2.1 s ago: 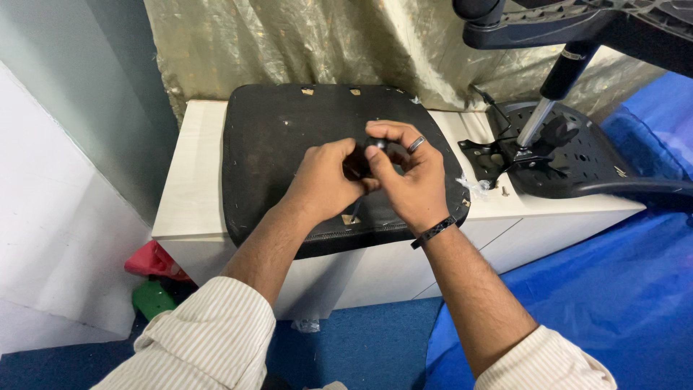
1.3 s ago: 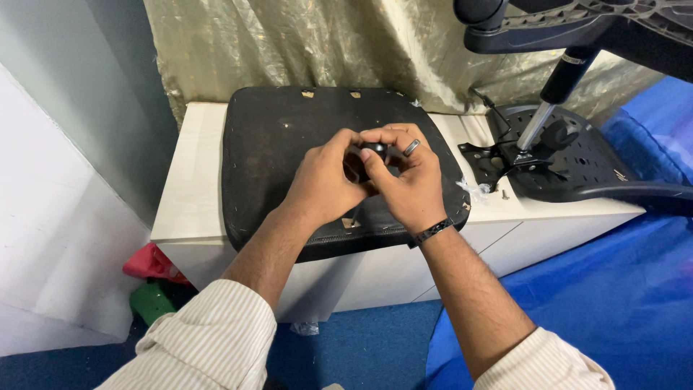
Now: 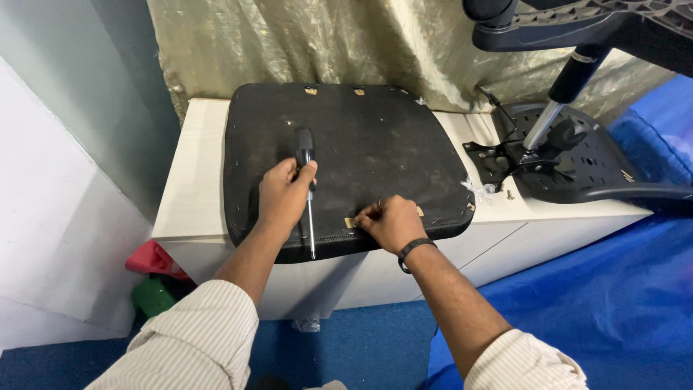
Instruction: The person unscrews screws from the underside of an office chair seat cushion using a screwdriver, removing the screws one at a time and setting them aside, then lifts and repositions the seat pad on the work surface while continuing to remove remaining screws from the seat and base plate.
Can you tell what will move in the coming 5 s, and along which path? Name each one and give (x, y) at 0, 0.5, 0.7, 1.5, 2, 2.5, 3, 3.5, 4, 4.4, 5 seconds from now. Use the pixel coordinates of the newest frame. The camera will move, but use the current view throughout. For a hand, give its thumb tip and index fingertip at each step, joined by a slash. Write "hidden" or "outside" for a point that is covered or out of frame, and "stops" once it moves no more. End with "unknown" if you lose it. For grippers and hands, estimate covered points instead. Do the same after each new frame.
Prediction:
black-handled screwdriver: (309, 186) (308, 199) stops
left hand: (315, 164)/(316, 174) (315, 181)/(313, 186) (314, 181)/(311, 188) (312, 182)/(310, 185) stops
right hand: (361, 216)/(366, 215) (351, 222)/(360, 220) (351, 224)/(354, 220) (350, 224)/(347, 214) (352, 222)/(343, 217) (349, 221)/(356, 217) (345, 225)/(348, 217) (354, 223)/(346, 221) (349, 225)/(366, 230) (349, 220)/(363, 223) (342, 222)/(346, 219)

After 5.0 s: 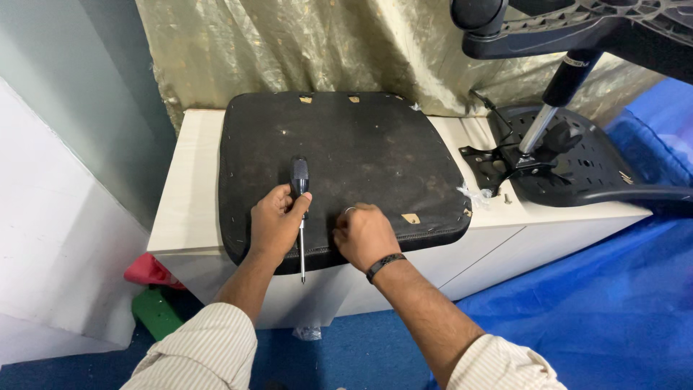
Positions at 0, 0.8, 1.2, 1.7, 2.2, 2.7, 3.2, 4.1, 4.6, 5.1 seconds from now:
black-handled screwdriver: (301, 211) (303, 214) (304, 212) (301, 213) (300, 212) (302, 214) (300, 215) (430, 185) (456, 182) (455, 180)
left hand: (308, 196)/(302, 192) (309, 197)/(305, 196) (310, 196)/(306, 196) (309, 198)/(306, 195) (307, 198)/(304, 195) (309, 200)/(305, 199) (310, 202)/(306, 199) (446, 161)/(439, 182) (470, 163)/(461, 175) (466, 165)/(461, 178)
right hand: (337, 231)/(341, 228) (346, 234)/(343, 230) (351, 234)/(340, 229) (349, 228)/(347, 227) (347, 229)/(345, 222) (347, 234)/(342, 228) (348, 233)/(349, 225) (463, 200)/(471, 197) (478, 200)/(483, 197) (479, 201)/(479, 197)

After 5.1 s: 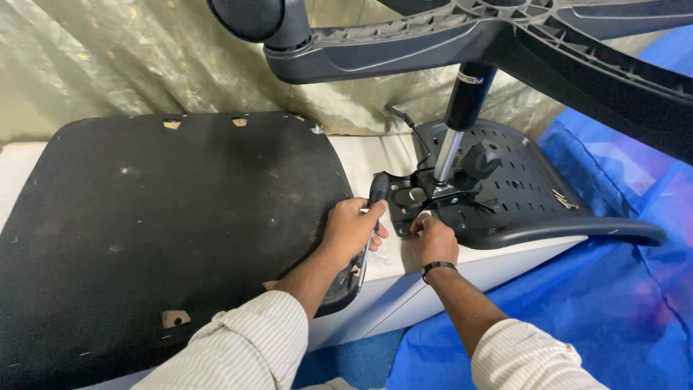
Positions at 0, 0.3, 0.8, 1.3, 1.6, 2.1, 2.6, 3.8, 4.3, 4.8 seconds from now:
black-handled screwdriver: (374, 220) (372, 220) (338, 238) (316, 281) (360, 304) (372, 331) (364, 309) (340, 210) (325, 260) (216, 264)
black chair seat cushion: (184, 227) (184, 227) (184, 227) (184, 227) (190, 227) (195, 238) (168, 256) (185, 259) (187, 266) (174, 272)
left hand: (384, 202)/(384, 216) (383, 201)/(383, 212) (347, 247)/(355, 224) (300, 292)/(298, 242) (142, 218)/(96, 181) (117, 254)/(58, 251) (61, 256)/(20, 262) (51, 376)/outside (87, 287)/(60, 288) (98, 289)/(67, 305)
right hand: (415, 234)/(416, 229) (420, 231)/(417, 225) (340, 215)/(352, 202) (316, 232)/(329, 213) (339, 250)/(361, 246) (348, 278)/(387, 271) (333, 254)/(379, 251) (328, 212)/(345, 195) (282, 271)/(335, 244) (169, 291)/(218, 238)

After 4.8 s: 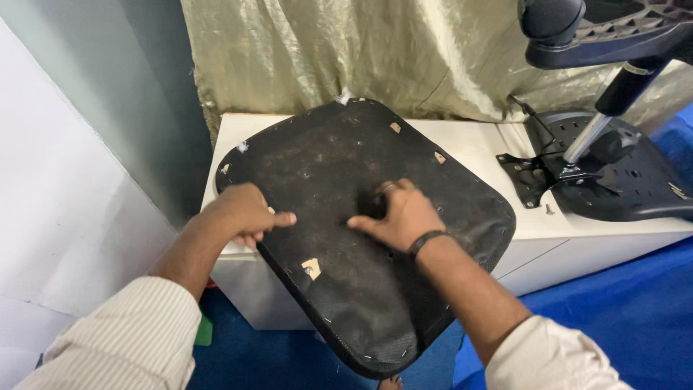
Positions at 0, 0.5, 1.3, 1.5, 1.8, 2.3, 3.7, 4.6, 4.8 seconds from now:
black-handled screwdriver: (386, 209) (394, 279) (448, 233) (466, 235) (449, 193) (450, 181) (449, 192) stops
black chair seat cushion: (357, 211) (362, 202) (363, 171) (366, 168) (357, 173) stops
left hand: (293, 222)/(262, 235) (288, 204)/(260, 173) (341, 246)/(292, 213) (356, 254)/(333, 214) (407, 243)/(406, 220) (416, 225)/(419, 222) (389, 220)/(412, 215) (389, 220)/(408, 216) (398, 219)/(408, 217)
right hand: (354, 225)/(382, 191) (344, 318)/(336, 242) (440, 256)/(437, 206) (441, 228)/(439, 196) (458, 169)/(470, 141) (452, 163)/(474, 130) (480, 160)/(482, 142) (479, 160)/(483, 149) (487, 156)/(483, 144)

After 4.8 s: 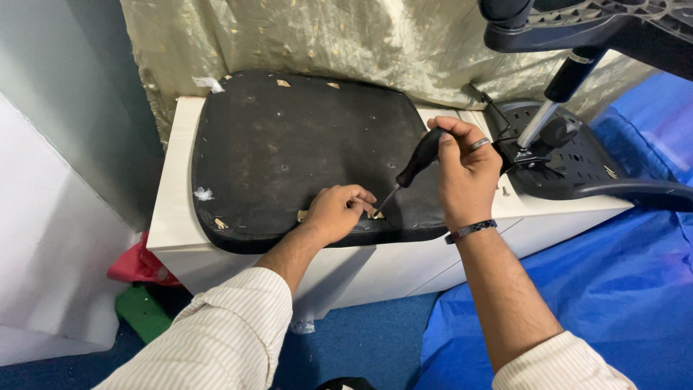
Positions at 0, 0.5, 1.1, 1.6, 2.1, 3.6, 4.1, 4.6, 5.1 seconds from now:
left hand: (361, 201)/(371, 199) (415, 176)/(408, 162) (419, 182)/(404, 159) (415, 185)/(420, 160) (417, 186)/(415, 162) (375, 216)/(378, 203) (382, 216)/(373, 208) (377, 216)/(377, 207) (407, 175)/(408, 161)
right hand: (442, 135)/(439, 123) (428, 134)/(426, 123) (426, 138)/(424, 126) (433, 141)/(433, 125) (433, 145)/(429, 132) (430, 142)/(433, 125) (413, 144)/(421, 130) (419, 137)/(420, 123) (431, 134)/(425, 122)

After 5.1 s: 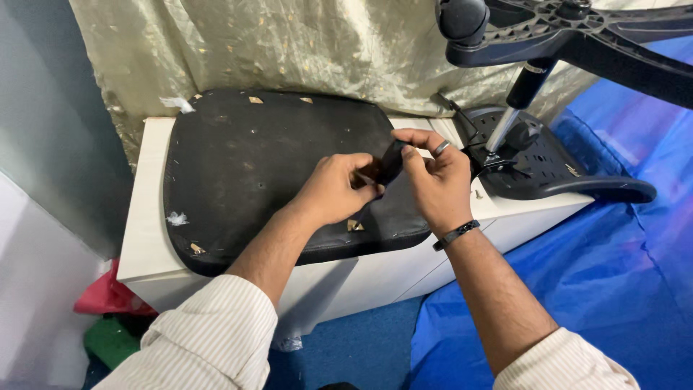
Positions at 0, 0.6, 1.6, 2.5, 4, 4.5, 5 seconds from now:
black-handled screwdriver: (380, 180) (373, 183) (378, 178) (376, 180) (367, 181) (372, 179) (366, 186)
left hand: (381, 188)/(381, 175) (383, 197)/(372, 175) (390, 194)/(382, 179) (385, 195)/(369, 181) (359, 232)/(351, 224) (355, 230)/(354, 223) (374, 201)/(373, 190)
right hand: (400, 148)/(394, 137) (383, 158)/(383, 138) (401, 148)/(397, 135) (396, 147)/(389, 135) (378, 147)/(379, 130) (381, 145)/(385, 127) (379, 159)/(374, 139)

